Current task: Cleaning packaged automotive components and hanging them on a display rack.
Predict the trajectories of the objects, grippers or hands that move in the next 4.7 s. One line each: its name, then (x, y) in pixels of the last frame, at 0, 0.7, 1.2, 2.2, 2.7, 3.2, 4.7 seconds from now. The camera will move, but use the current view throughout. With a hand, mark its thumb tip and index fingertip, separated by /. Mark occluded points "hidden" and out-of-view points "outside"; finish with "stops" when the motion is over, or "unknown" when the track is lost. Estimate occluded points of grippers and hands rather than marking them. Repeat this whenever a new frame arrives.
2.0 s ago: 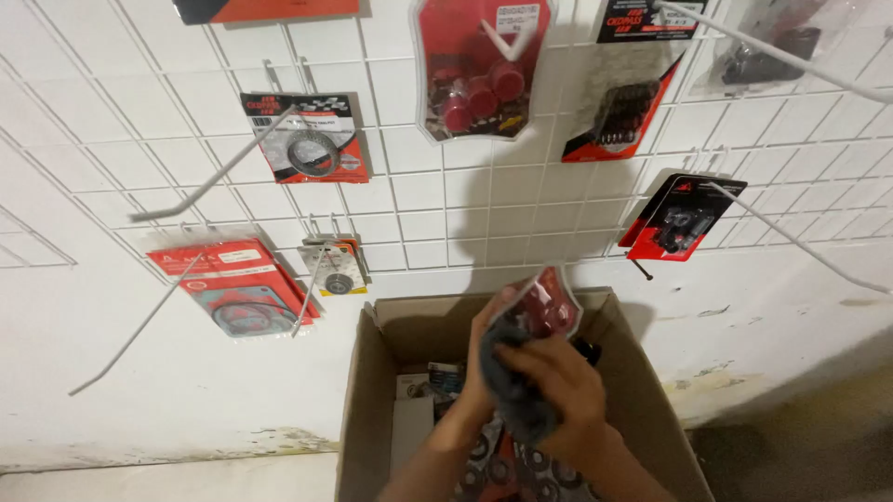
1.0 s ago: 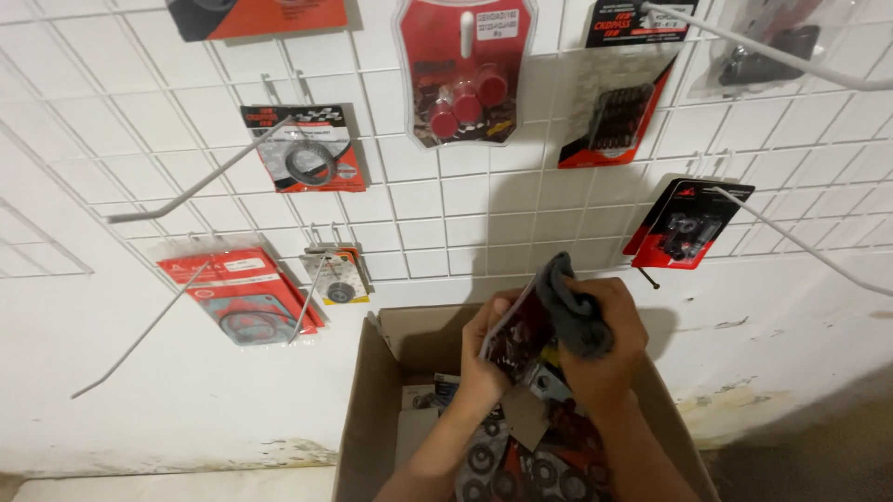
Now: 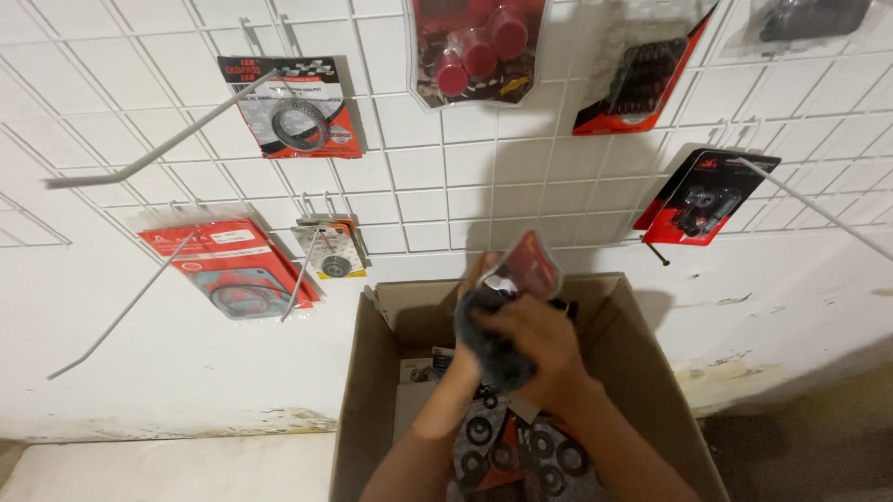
red blister pack of rollers: (519, 276) (506, 266) (489, 275) (510, 286) (503, 224) (490, 273) (512, 273)
gray and yellow cleaning cloth: (494, 342) (528, 306) (499, 360) (550, 242) (551, 235) (527, 255) (552, 246)
left hand: (498, 275)/(508, 269) (477, 252)/(505, 265) (461, 267)/(490, 275) (486, 267)/(501, 254) (481, 200)/(485, 174) (473, 257)/(483, 237) (485, 252)/(488, 240)
right hand: (481, 348)/(484, 319) (518, 313)/(532, 282) (464, 365)/(481, 336) (531, 240)/(553, 221) (529, 213)/(546, 211) (513, 244)/(524, 231) (540, 235)/(546, 239)

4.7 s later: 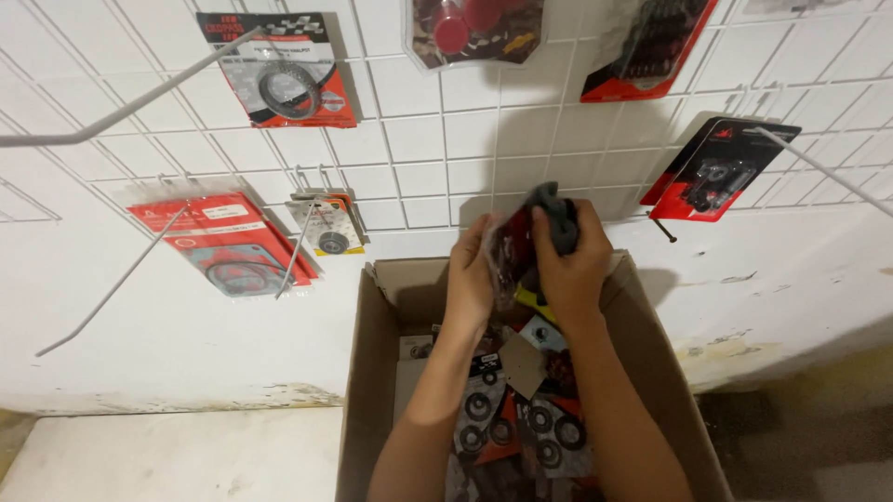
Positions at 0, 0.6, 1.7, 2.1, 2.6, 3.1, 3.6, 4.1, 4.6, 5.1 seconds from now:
red blister pack of rollers: (511, 251) (505, 228) (512, 223) (522, 233) (515, 259) (525, 230) (519, 231) (508, 262) (483, 242) (492, 243)
gray and yellow cleaning cloth: (554, 223) (496, 262) (504, 256) (519, 255) (558, 223) (524, 254) (506, 267) (554, 229) (517, 262) (508, 292)
left hand: (483, 230)/(486, 217) (466, 223)/(487, 216) (475, 228)/(485, 213) (506, 240)/(520, 218) (499, 232)/(509, 215) (503, 227)/(520, 217) (474, 230)/(494, 222) (484, 228)/(505, 224) (455, 225)/(479, 221) (457, 221)/(455, 217)
right hand: (541, 211)/(548, 216) (464, 266)/(484, 248) (474, 259)/(494, 247) (498, 250)/(518, 238) (545, 212)/(554, 213) (499, 254)/(515, 246) (480, 270)/(501, 257) (535, 220)/(549, 218) (494, 261)/(507, 254) (485, 312)/(494, 284)

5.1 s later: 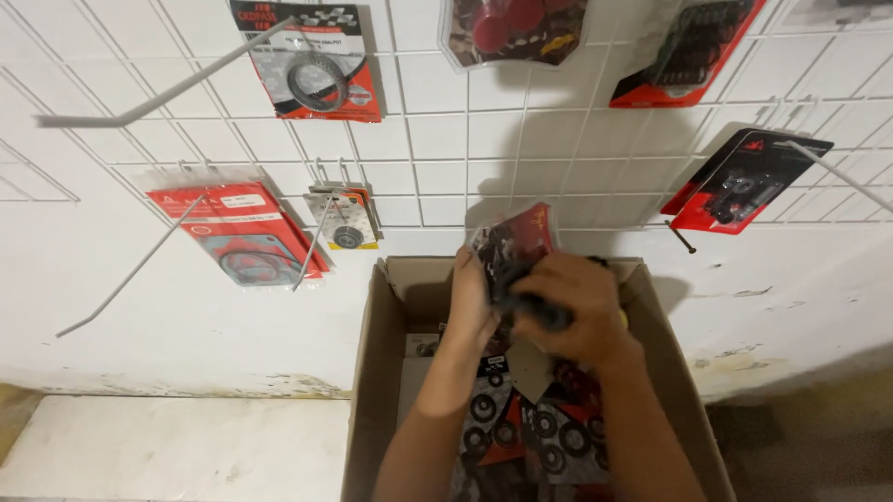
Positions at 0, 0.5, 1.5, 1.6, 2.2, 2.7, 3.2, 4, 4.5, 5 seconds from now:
red blister pack of rollers: (512, 247) (504, 250) (506, 241) (506, 251) (526, 236) (524, 260) (510, 256) (510, 248) (514, 226) (515, 254)
gray and yellow cleaning cloth: (532, 297) (565, 265) (545, 284) (573, 246) (520, 273) (575, 240) (586, 273) (587, 278) (550, 250) (567, 245)
left hand: (480, 223)/(475, 219) (477, 236)/(493, 233) (484, 233)/(498, 219) (486, 232)/(501, 217) (490, 229)/(509, 228) (509, 229)/(531, 233) (498, 223)/(517, 228) (488, 195)/(526, 180) (462, 187)/(528, 187) (479, 179)/(507, 185)
right hand: (508, 316)/(517, 288) (545, 265)/(564, 259) (523, 283)/(528, 278) (560, 239)/(568, 238) (497, 274)/(509, 257) (553, 228)/(571, 223) (598, 219)/(597, 229) (579, 256)/(598, 224) (548, 271)/(517, 255) (578, 246)/(559, 222)

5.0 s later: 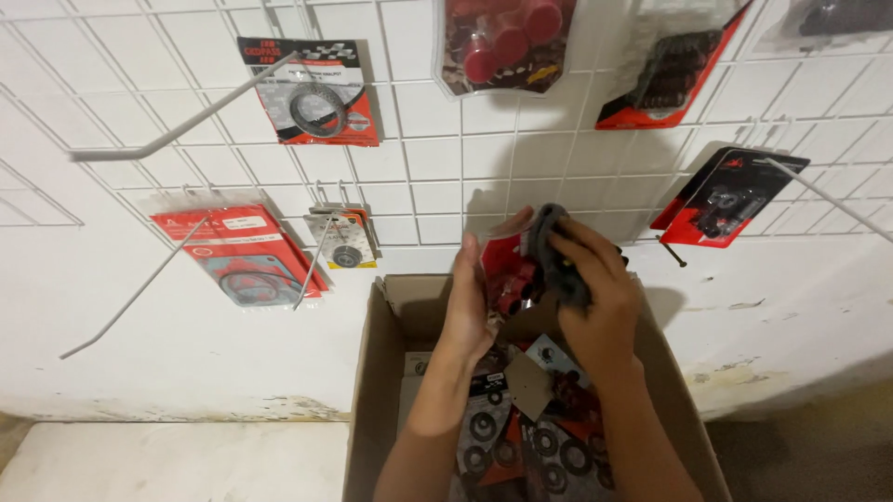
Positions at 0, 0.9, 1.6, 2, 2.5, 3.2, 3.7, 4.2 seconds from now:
red blister pack of rollers: (507, 271) hidden (508, 239) (500, 250) (505, 274) (453, 250) (456, 249) (476, 253)
gray and yellow cleaning cloth: (557, 261) (548, 274) (529, 281) (525, 287) (563, 263) (534, 289) (506, 322) (507, 337)
left hand: (470, 201)/(498, 205) (485, 242)/(510, 239) (465, 218)/(514, 218) (458, 219)/(512, 219) (467, 221)/(473, 234) (388, 231)/(443, 210) (395, 256)/(438, 229) (412, 237)/(457, 210)
right hand: (567, 261)/(548, 239) (535, 287)/(504, 260) (506, 311)/(469, 296) (510, 324)/(483, 315) (563, 286)/(529, 263) (514, 321)/(480, 296) (506, 359)/(474, 316) (532, 352)/(482, 322)

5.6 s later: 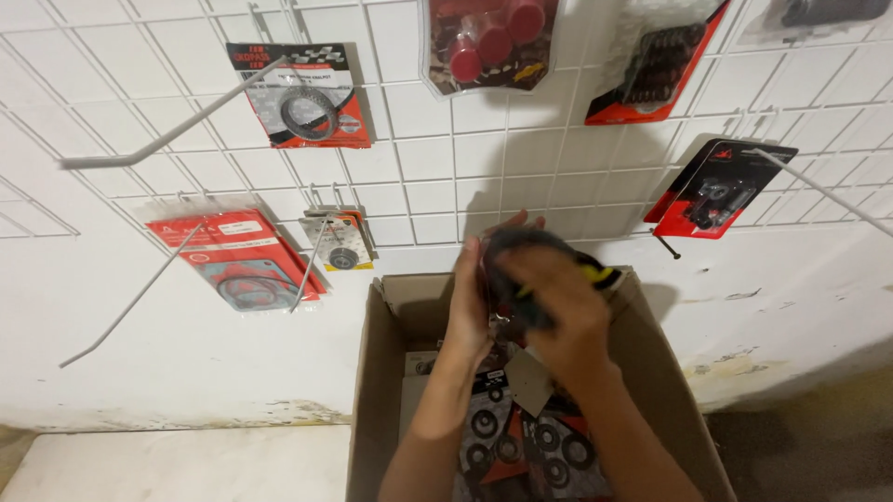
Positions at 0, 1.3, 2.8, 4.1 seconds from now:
red blister pack of rollers: (491, 272) (519, 259) (517, 263) (528, 263)
gray and yellow cleaning cloth: (536, 273) (559, 306) (489, 321) (521, 310)
left hand: (477, 204)/(495, 205) (504, 244)/(479, 210) (493, 276)/(492, 243) (500, 252)/(511, 246)
right hand: (528, 292)/(501, 257) (547, 267)/(570, 240) (473, 331)/(468, 298) (522, 316)/(494, 283)

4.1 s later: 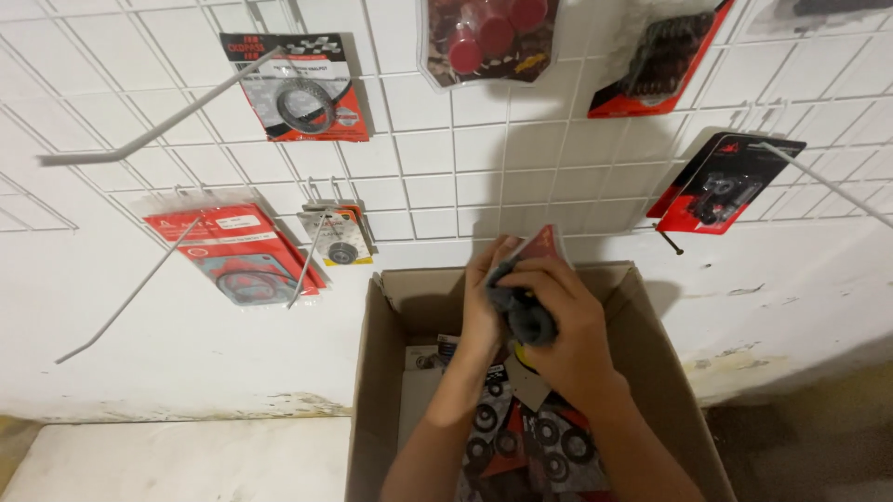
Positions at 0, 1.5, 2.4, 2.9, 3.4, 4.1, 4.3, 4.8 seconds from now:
red blister pack of rollers: (529, 258) (493, 265) (516, 276) (540, 266) (523, 261) (521, 260) (486, 274) (514, 253)
gray and yellow cleaning cloth: (522, 307) (537, 294) (543, 297) (520, 309) (506, 307) (499, 310) (527, 275) (545, 307)
left hand: (501, 247)/(512, 241) (466, 233)/(481, 242) (514, 244)/(530, 254) (516, 241)/(524, 257) (493, 239)/(507, 244) (496, 233)/(511, 239) (474, 230)/(494, 242) (481, 238)/(515, 221)
right hand: (523, 312)/(494, 280) (546, 312)/(517, 272) (544, 297)/(527, 263) (517, 314)/(504, 280) (485, 323)/(498, 284) (496, 316)/(487, 286) (525, 280)/(528, 253) (500, 291)/(536, 276)

